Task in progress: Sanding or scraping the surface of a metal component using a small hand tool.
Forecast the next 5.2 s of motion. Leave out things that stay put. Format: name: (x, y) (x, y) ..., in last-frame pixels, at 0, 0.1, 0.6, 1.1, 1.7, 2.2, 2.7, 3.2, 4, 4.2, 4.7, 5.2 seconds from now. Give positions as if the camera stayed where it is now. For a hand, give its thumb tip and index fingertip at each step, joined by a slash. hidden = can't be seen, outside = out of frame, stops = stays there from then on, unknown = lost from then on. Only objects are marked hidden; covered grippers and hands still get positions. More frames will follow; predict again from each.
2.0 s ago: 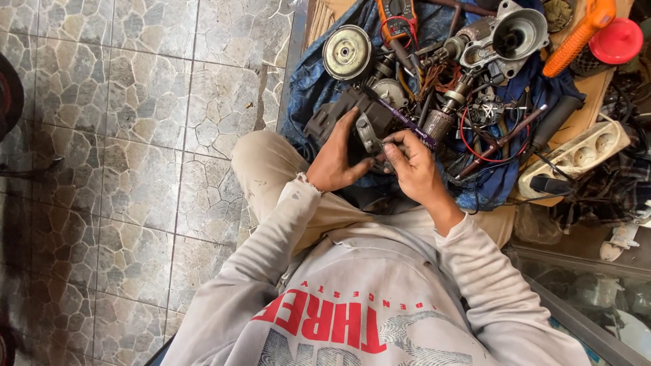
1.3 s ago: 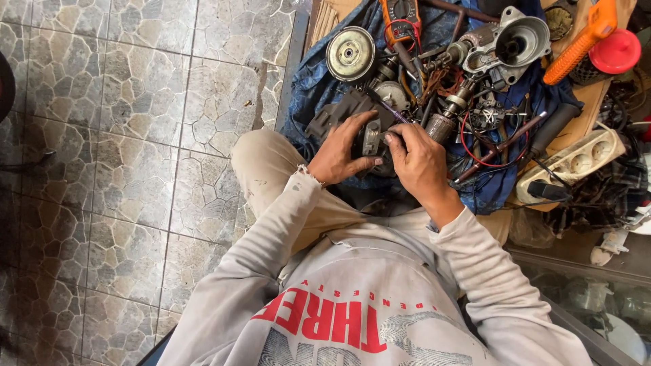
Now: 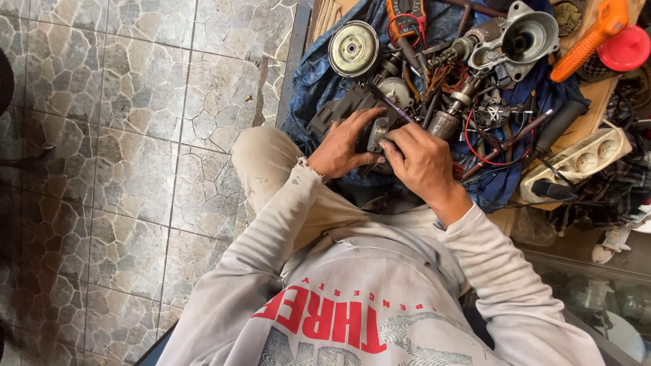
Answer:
left hand: (387, 162)/(382, 106) (387, 161)/(381, 105) (386, 157)/(375, 105) (380, 154)/(371, 107) (378, 154)/(371, 106) (376, 154)/(373, 106) (377, 158)/(379, 108) (375, 155)/(378, 106) (379, 156)/(381, 105) (380, 155)/(380, 105) stops
right hand: (382, 141)/(388, 140) (387, 139)/(392, 136) stops

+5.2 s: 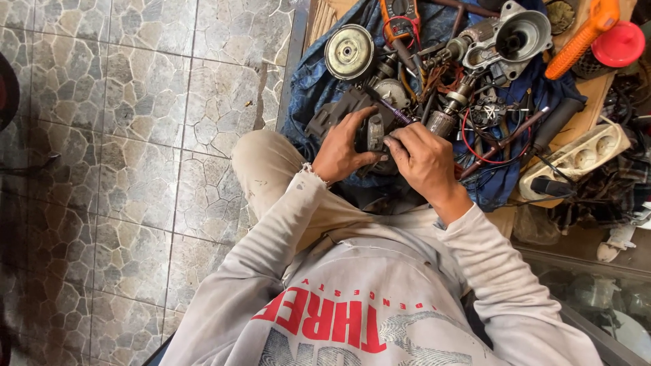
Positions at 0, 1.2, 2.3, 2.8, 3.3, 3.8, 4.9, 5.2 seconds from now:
left hand: (382, 155)/(374, 105) (381, 157)/(374, 106) (384, 165)/(381, 110) (381, 164)/(383, 112) stops

